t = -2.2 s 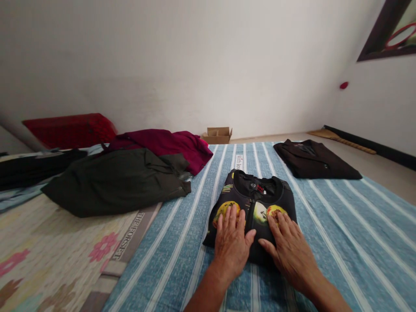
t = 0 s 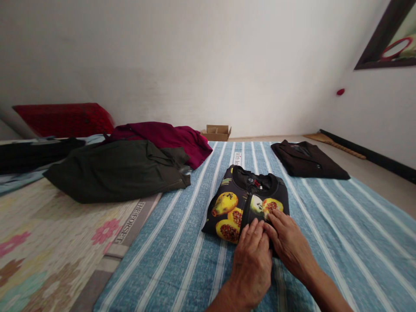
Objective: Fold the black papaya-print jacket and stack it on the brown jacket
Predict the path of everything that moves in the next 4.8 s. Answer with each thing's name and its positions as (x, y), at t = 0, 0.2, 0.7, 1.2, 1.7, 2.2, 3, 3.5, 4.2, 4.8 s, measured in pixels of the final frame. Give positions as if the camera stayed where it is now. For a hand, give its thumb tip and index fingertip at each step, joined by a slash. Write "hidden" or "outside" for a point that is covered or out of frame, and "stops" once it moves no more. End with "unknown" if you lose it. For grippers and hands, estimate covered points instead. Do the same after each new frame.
left hand: (266, 249)/(270, 229) (267, 249)/(269, 229) (256, 228)/(259, 216) (251, 196)/(247, 185) (251, 190)/(248, 188) (255, 184)/(253, 181) (255, 187)/(250, 178) (249, 200)/(239, 188) (220, 201)/(217, 193) (219, 196)/(216, 195)
right hand: (266, 225)/(264, 218) (266, 226)/(264, 218) (265, 219)/(261, 209) (252, 204)/(258, 193) (251, 208)/(256, 197) (252, 207)/(256, 196) (252, 206)/(256, 197) (253, 208)/(257, 198) (254, 207)/(257, 197) (253, 219)/(253, 209)

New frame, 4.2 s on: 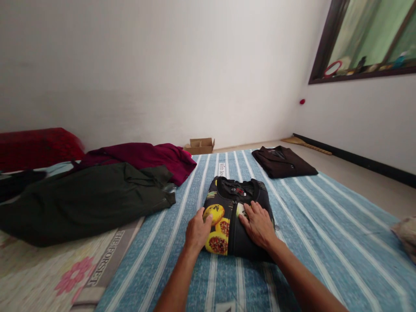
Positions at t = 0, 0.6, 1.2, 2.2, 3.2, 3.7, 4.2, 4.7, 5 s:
left hand: (208, 215)/(204, 208) (206, 211)/(204, 210) (202, 212)/(203, 211) (267, 205)/(268, 206) (268, 212)/(272, 217) (265, 209)/(270, 214) (264, 209)/(270, 214) (268, 212)/(275, 206) (256, 208)/(262, 205)
right hand: (241, 216)/(244, 205) (240, 228)/(239, 217) (275, 224)/(273, 221) (275, 228)/(268, 222) (277, 220)/(272, 221) (275, 219)/(272, 222) (275, 217)/(271, 221) (277, 221)/(274, 223) (278, 217)/(275, 222)

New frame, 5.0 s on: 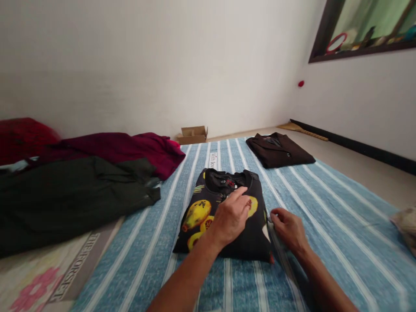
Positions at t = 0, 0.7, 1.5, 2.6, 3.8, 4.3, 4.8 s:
black papaya-print jacket: (225, 215) (223, 219) (214, 213) (210, 216) (216, 219) (216, 220) (222, 219)
left hand: (247, 206)/(254, 202) (188, 232)/(194, 227) (170, 248)/(181, 239) (186, 250)/(184, 244) (187, 249)/(184, 233) (186, 251)/(184, 232) (188, 248)/(190, 232)
right hand: (271, 213)/(268, 217) (188, 197)/(181, 202) (190, 197)/(194, 201) (183, 209)/(190, 213) (186, 232)/(187, 238) (186, 233)/(186, 241) unknown

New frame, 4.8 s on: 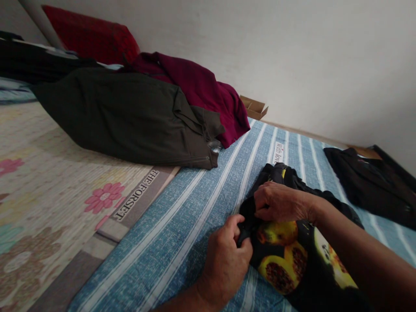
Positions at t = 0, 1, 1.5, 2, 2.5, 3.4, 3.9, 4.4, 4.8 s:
black papaya-print jacket: (308, 243) (303, 233) (304, 233) (304, 233) (300, 233) stops
left hand: (243, 241)/(246, 221) (255, 202)/(259, 205) (258, 200)/(258, 201) (260, 196)/(259, 198) (254, 190)/(256, 193) (257, 193)/(258, 196) (256, 195)/(259, 197) (255, 193)/(255, 196) (258, 192)/(259, 196)

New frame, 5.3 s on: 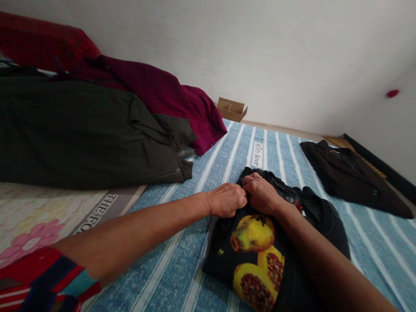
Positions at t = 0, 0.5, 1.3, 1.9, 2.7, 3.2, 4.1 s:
left hand: (236, 208)/(237, 210) (213, 238)/(211, 251) (206, 247)/(203, 256) (223, 230)/(222, 234) (221, 225)/(222, 221) (230, 212)/(229, 215) (234, 210)/(230, 217)
right hand: (250, 196)/(246, 200) (244, 197)/(245, 203) (243, 197)/(245, 202) (252, 181)/(253, 170) (265, 178)/(266, 170) (271, 175)/(275, 167) (281, 173)/(285, 166)

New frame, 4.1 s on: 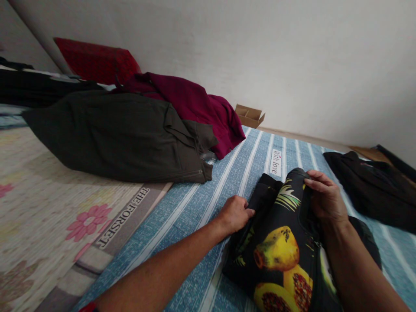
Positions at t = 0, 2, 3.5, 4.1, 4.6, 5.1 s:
black papaya-print jacket: (309, 253) (294, 245) (291, 247) (292, 241) (300, 233) outside
left hand: (252, 213)/(248, 220) (267, 206)/(258, 195) (280, 203)/(267, 196) (282, 212)/(273, 205) (293, 210)/(278, 198) (414, 238)/(389, 221)
right hand: (305, 180)/(309, 174) (380, 240)/(372, 245) (353, 239)/(354, 258) (352, 256)/(343, 259) (346, 244)/(355, 249) outside

